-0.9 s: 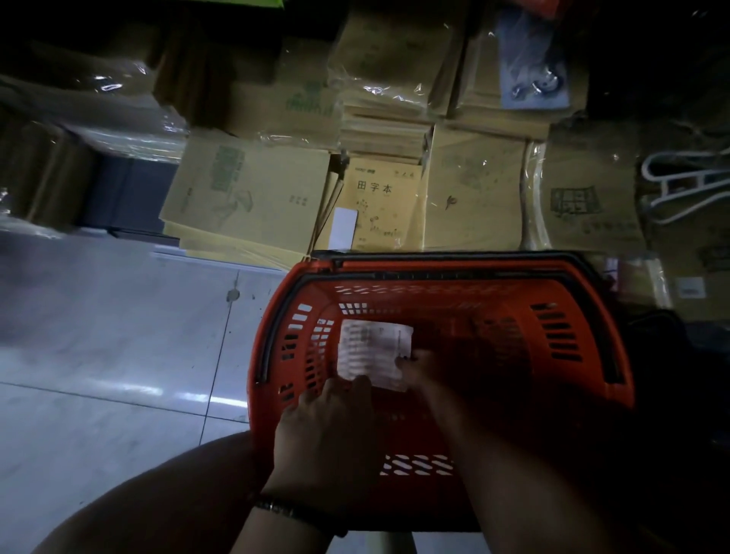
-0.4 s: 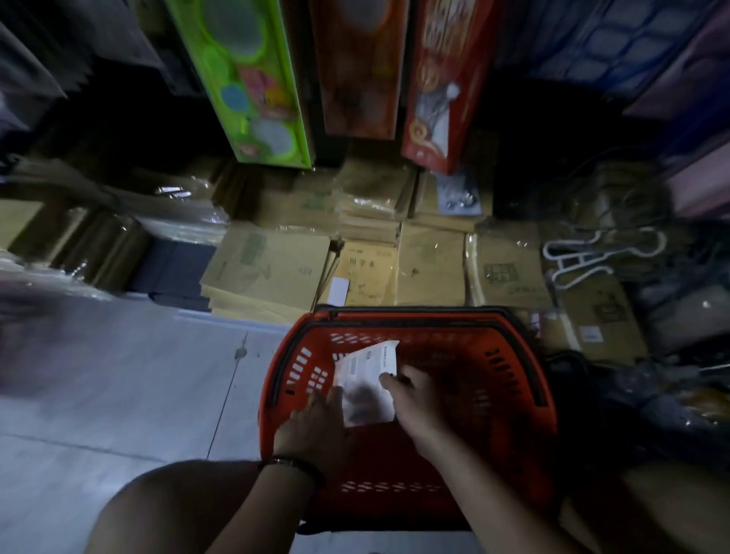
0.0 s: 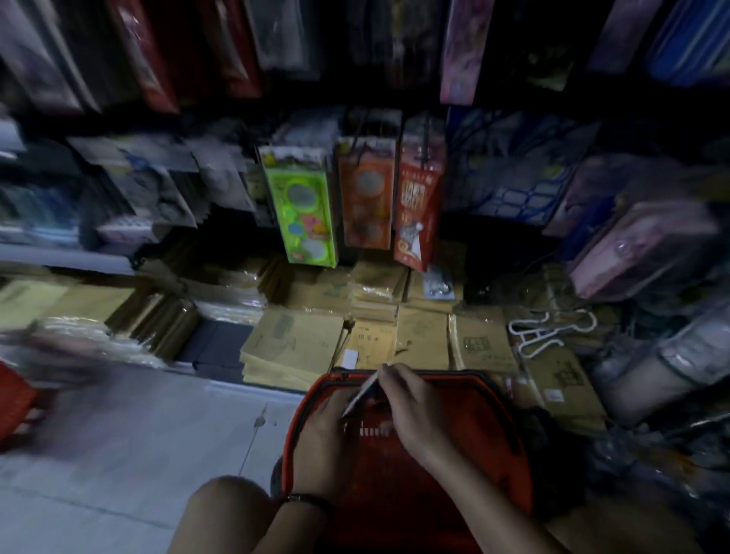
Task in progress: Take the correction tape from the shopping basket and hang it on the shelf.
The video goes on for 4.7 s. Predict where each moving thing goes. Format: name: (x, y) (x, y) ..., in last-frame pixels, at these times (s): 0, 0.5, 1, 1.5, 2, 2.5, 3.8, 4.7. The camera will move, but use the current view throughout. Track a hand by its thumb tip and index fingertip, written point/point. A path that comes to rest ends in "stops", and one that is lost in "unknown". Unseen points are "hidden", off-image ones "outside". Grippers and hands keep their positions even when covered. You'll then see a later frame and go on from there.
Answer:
correction tape multipack with yellow and blue card: (363, 394) (373, 260) outside outside outside outside outside outside
left hand: (366, 413)/(367, 379) (364, 276)/(362, 263) outside outside outside outside outside outside
right hand: (377, 367)/(373, 384) (398, 330)/(392, 206) (418, 58)/outside outside outside outside outside outside

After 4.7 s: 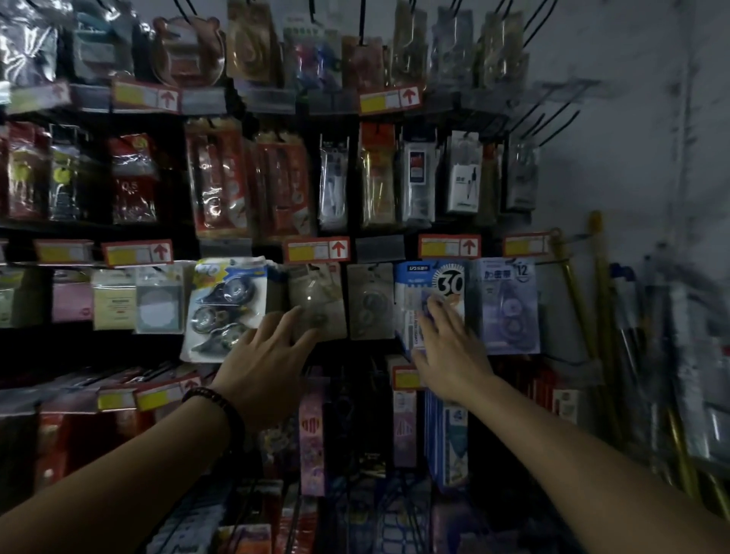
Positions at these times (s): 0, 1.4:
left hand: (310, 383)/(323, 330) (374, 377)/(376, 328)
right hand: (412, 346)/(423, 302) (465, 352)/(491, 300)

